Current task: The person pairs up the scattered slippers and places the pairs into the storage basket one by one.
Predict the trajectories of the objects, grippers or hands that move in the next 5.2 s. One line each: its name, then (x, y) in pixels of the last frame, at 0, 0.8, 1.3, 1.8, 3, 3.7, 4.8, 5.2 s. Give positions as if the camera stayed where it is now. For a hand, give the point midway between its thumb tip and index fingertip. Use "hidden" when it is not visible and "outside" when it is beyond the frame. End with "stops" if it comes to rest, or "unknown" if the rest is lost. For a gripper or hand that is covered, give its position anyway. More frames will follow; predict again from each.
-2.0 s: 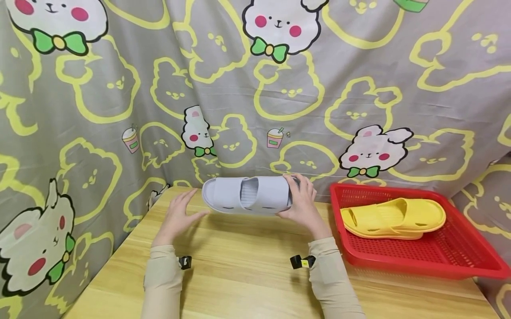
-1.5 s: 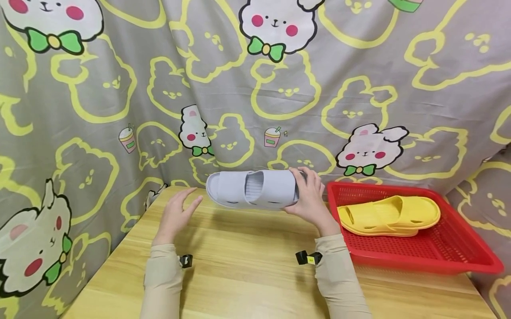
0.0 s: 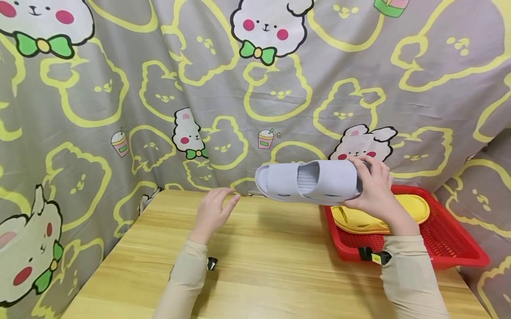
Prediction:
pair of gray slippers: (310, 182) (344, 185) (368, 189) (384, 192) (397, 204) (397, 211) (393, 221) (392, 221)
left hand: (236, 195) (263, 194) (283, 193) (296, 195) (324, 208) (334, 217) unknown
right hand: (346, 182) (387, 186) (414, 189) (431, 192) (449, 202) (446, 207) (433, 216) (432, 217)

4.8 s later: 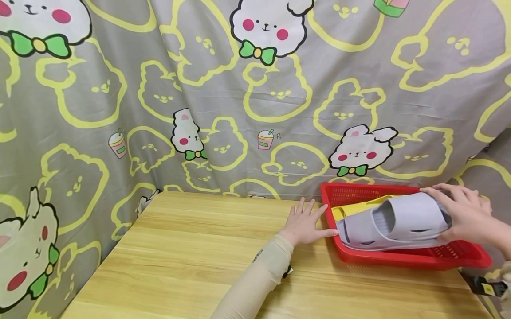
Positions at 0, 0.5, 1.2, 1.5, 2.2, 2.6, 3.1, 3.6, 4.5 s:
right hand: (435, 217) (434, 218) (420, 216) (414, 212) (412, 209) (414, 210) (416, 211) (419, 213) (423, 216)

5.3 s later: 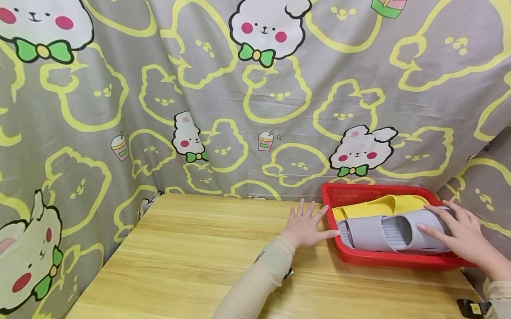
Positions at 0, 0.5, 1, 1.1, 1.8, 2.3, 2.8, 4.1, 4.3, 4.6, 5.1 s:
right hand: (426, 218) (427, 219) (431, 221) (432, 222) (434, 225) (434, 227) (433, 229) (435, 225) (434, 225) (434, 226) (427, 224)

